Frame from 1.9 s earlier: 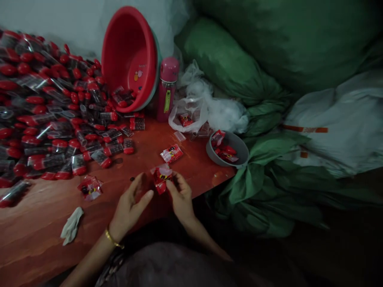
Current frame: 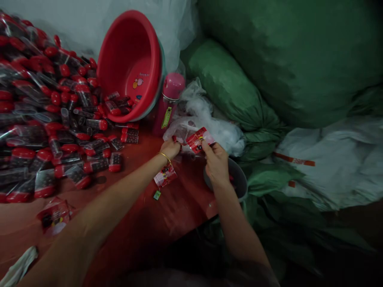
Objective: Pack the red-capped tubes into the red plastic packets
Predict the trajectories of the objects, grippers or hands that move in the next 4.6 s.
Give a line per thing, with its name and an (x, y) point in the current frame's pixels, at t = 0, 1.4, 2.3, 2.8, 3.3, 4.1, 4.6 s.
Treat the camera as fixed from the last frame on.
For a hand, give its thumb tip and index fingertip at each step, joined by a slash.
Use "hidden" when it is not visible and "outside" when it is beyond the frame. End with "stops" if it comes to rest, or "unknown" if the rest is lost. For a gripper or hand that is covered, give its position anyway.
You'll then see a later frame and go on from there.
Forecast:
stack of red plastic packets: (199, 140) (23, 285) outside outside outside (3, 242) outside
red plastic packet: (56, 216) (56, 216) (56, 216) (56, 216) (56, 216) (56, 220) (24, 234)
left hand: (179, 141)/(178, 141) outside/(35, 281) outside outside unknown
right hand: (203, 141)/(201, 142) (130, 170)/(131, 168) outside outside outside (56, 210)/(60, 207) (27, 218)/(36, 213)

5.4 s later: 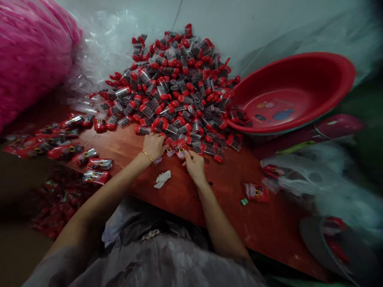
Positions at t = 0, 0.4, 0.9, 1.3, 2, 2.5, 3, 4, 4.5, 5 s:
red plastic packet: (181, 149) (183, 152) (176, 157) (174, 156) (181, 173) (182, 174) (181, 172) (184, 176) (186, 166) (182, 166)
red-capped tube: hidden hidden (208, 156) (201, 156) (204, 198) (197, 199) (198, 198) (199, 194) (195, 189) (191, 186)
left hand: (167, 145)/(164, 143) (181, 150)/(173, 162) (183, 160)/(178, 163) (178, 157)/(172, 163) (185, 171)/(179, 176) (187, 175)/(180, 181) (185, 173)/(180, 179) (191, 184)/(187, 184) (184, 179)/(185, 184) (185, 172)/(182, 180)
right hand: (185, 150)/(182, 157) (189, 155)/(185, 162) (182, 163)/(177, 167) (201, 152)/(192, 147) (200, 200)/(196, 194) (194, 200)/(191, 199) (194, 201)/(192, 200) (195, 195)/(190, 193) unknown

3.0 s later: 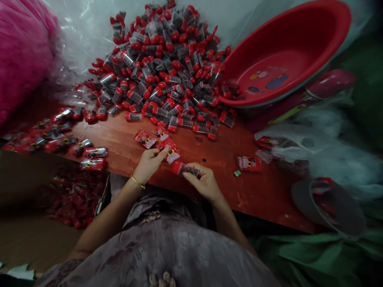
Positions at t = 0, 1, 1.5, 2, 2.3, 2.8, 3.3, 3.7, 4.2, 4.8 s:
red plastic packet: (170, 150) (173, 153) (175, 144) (172, 145) (169, 149) (170, 144) (164, 149) (164, 153) (149, 142) (96, 132)
red-capped tube: (186, 169) (186, 166) (183, 163) (180, 160) (182, 159) (183, 156) (178, 160) (171, 158) (154, 148) (96, 132)
red-capped tube: (212, 133) (212, 133) (212, 133) (212, 133) (212, 133) (212, 133) (212, 133) (212, 133) (212, 133) (200, 142)
left hand: (173, 149)/(170, 156) (179, 157)/(177, 160) (172, 154)/(175, 160) (172, 147)/(171, 156) (178, 155)/(174, 157) (178, 150)/(180, 153) (180, 151)/(181, 148) (179, 152)/(184, 153) (157, 141)/(165, 144) (148, 141)/(146, 136)

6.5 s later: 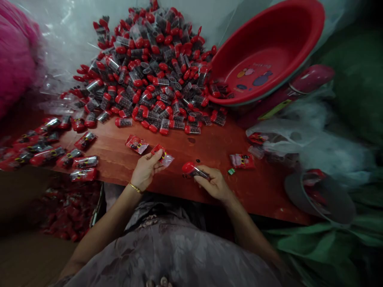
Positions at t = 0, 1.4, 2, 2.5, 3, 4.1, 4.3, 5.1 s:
red plastic packet: (162, 156) (164, 150) (164, 149) (164, 151) (154, 152) (160, 154) (158, 153) (152, 158)
red-capped tube: (195, 171) (175, 167) (175, 166) (172, 166) (169, 166) (169, 168) (162, 164) (159, 163)
left hand: (165, 150)/(163, 153) (163, 157)/(168, 162) (166, 158)/(166, 163) (168, 159)/(170, 168) (168, 155)/(172, 157) (170, 157)/(175, 160) unknown
right hand: (194, 175)/(190, 174) (171, 170)/(170, 174) (173, 168)/(170, 175) (174, 169)/(170, 177) (166, 169)/(164, 173) (164, 171)/(162, 178) (164, 171)/(163, 178) (156, 168)/(160, 177)

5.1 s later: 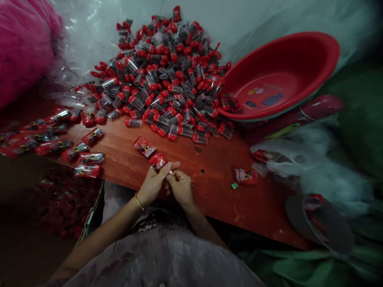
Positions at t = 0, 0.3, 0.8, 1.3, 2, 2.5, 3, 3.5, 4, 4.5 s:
red plastic packet: (159, 162) (110, 143) (91, 133) stops
red plastic packet: hidden hidden hidden hidden (152, 143) (162, 153) (169, 151) (176, 157) (174, 159) (165, 163)
red-capped tube: (166, 168) (110, 143) (91, 133) stops
red-capped tube: (200, 139) (195, 141) (200, 151) (200, 151) (205, 152) (205, 152) (204, 151) (195, 180) (187, 177) (178, 172)
small white cloth: (153, 169) (153, 169) (155, 168) (159, 177) stops
left hand: (172, 164)/(179, 166) (103, 135)/(119, 137) (154, 171)/(149, 166) (151, 156)/(147, 148) (155, 150)/(154, 145) (171, 154)/(168, 154) (173, 148)/(167, 151) (179, 154)/(173, 160) (180, 163)/(176, 163) (181, 163)/(177, 162)
right hand: (164, 174)/(166, 183) (186, 145)/(188, 140) (197, 154)/(199, 147) (197, 155)/(200, 147) (179, 154)/(177, 148) (172, 155)/(167, 158) (202, 156)/(202, 145) (198, 180)/(191, 179) (190, 176)/(183, 176) (179, 173)/(173, 171)

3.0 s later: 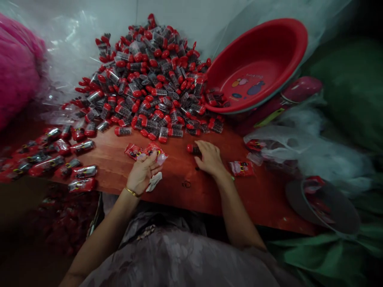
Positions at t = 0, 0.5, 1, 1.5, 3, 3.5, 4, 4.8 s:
red plastic packet: (156, 155) (162, 160) (159, 163) (153, 167) (92, 155) stops
red-capped tube: (194, 149) (183, 180) (175, 179) (167, 175) (92, 155) stops
red-capped tube: hidden hidden hidden hidden (164, 140) (161, 141) (161, 141) (167, 169)
left hand: (159, 151)/(155, 156) (164, 156)/(161, 163) (166, 166)/(165, 165) (168, 166)/(166, 165) (141, 156)/(139, 152) (138, 155)/(137, 147) (137, 152)/(138, 153) (141, 155)/(143, 157)
right hand: (194, 155)/(192, 143) (188, 180)/(181, 180) (179, 177)/(173, 177) (169, 175)/(164, 174) (171, 146)/(168, 138) (138, 152)/(139, 156) (141, 153)/(141, 159) (169, 172)/(170, 175)

